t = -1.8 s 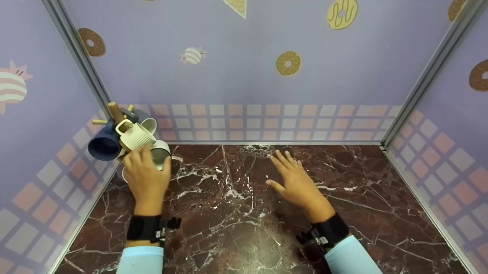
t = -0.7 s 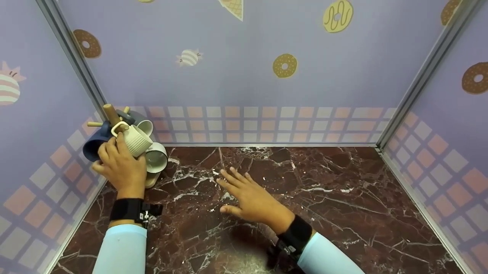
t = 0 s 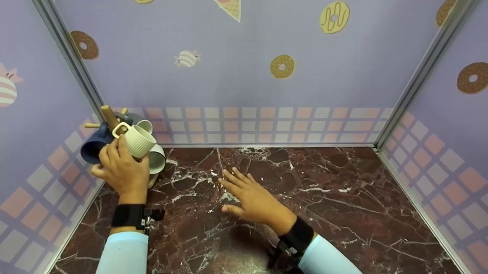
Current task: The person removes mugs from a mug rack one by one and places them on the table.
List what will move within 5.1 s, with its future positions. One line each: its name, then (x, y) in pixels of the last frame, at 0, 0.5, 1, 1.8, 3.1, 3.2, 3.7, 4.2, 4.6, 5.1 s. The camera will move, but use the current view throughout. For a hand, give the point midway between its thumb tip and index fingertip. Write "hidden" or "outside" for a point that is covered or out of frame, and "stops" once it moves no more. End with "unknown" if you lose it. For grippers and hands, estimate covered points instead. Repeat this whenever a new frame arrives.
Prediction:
cream ribbed mug: (138, 141) (168, 139) (216, 144) (253, 159) (245, 161) (243, 160) (245, 167) (247, 177) (247, 179) (257, 169)
left hand: (133, 140) (164, 140) (213, 145) (248, 159) (243, 160) (242, 159) (243, 168) (245, 177) (245, 178) (246, 168)

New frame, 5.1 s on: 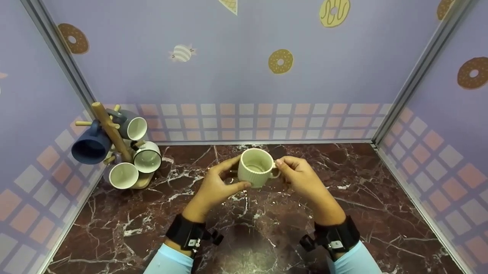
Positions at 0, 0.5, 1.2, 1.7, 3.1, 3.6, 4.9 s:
cream ribbed mug: (256, 167) (283, 149) (325, 149) (341, 156) (352, 160) stops
left hand: (245, 166) (258, 171) (284, 199) (290, 211) (293, 217) (289, 214) (191, 146)
right hand: (273, 165) (295, 151) (332, 153) (346, 160) (355, 166) (360, 161) (269, 156)

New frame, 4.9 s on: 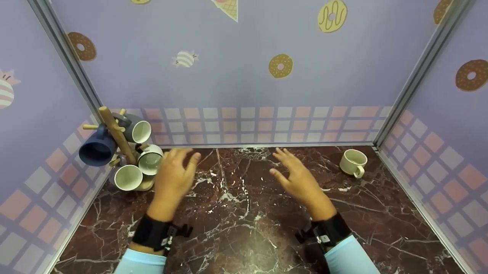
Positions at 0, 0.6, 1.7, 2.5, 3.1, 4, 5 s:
gray mug with white interior: (136, 129) (136, 129) (137, 129) (146, 135) (143, 143) (139, 143) (133, 144)
navy blue mug: (98, 148) (98, 148) hidden hidden (139, 122) (145, 124) (145, 125)
wooden mug rack: (123, 143) (123, 143) (125, 140) (129, 135) (127, 134) (126, 128) (127, 123)
white textured mug with black handle: (150, 160) (150, 160) (152, 160) (152, 171) (139, 175) (135, 173) (131, 171)
pale yellow-green mug: (128, 177) (128, 177) (129, 177) (118, 176) (168, 157) (167, 159) (163, 161)
left hand: (193, 148) (135, 108) (107, 110) (119, 116) (118, 114) (120, 104) (121, 101)
right hand: (269, 158) (240, 181) (231, 191) (232, 189) (229, 193) (225, 204) (226, 205)

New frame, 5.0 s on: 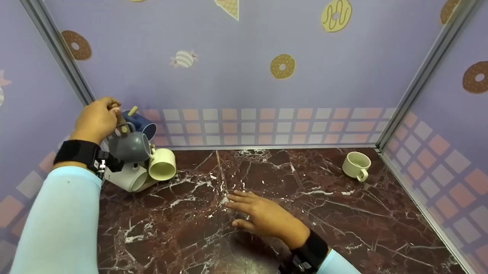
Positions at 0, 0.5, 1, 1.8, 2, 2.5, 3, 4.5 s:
gray mug with white interior: (130, 147) (132, 147) (130, 147) (129, 147) (129, 147) (145, 148) (217, 157) (256, 187)
wooden mug rack: (122, 129) (136, 135) stops
left hand: (118, 102) (102, 117) (121, 138) (126, 144) (126, 145) (144, 147) (212, 157) (251, 179)
right hand: (226, 211) (228, 209) (229, 208) (229, 208) (229, 207) (236, 194) (255, 177) (266, 176)

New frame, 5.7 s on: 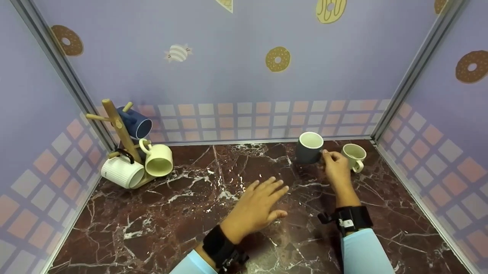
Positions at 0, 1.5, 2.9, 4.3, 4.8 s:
gray mug with white interior: (310, 148) (329, 156) stops
left hand: (286, 197) (288, 212) (266, 189) (177, 136) (132, 107)
right hand: (320, 152) (334, 160) (312, 147) (248, 176) (240, 183)

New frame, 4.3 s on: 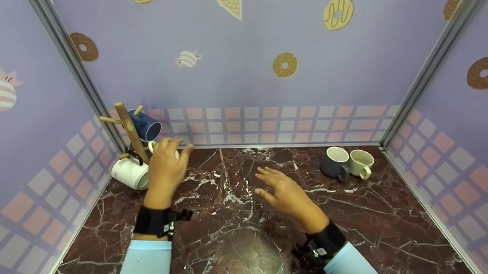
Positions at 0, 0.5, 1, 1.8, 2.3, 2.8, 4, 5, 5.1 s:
navy blue mug: (146, 127) (146, 127) (146, 127) (149, 126) (151, 126) (152, 129) (144, 139) stops
wooden mug rack: (135, 140) (135, 140) (137, 141) (138, 138) (138, 137) (134, 136) (129, 127) (126, 122) (126, 122)
white textured mug with black handle: (130, 174) (130, 174) (130, 174) (143, 174) (142, 172) (134, 169) hidden hidden hidden
pale yellow-green mug: (152, 148) (152, 148) (152, 148) (170, 159) (169, 161) (157, 171) (129, 174) (139, 178) (139, 178)
left hand: (185, 139) (142, 110) (119, 101) (122, 105) (125, 105) (125, 108) (124, 105) (135, 138) (134, 139)
right hand: (254, 180) (245, 187) (235, 199) stops

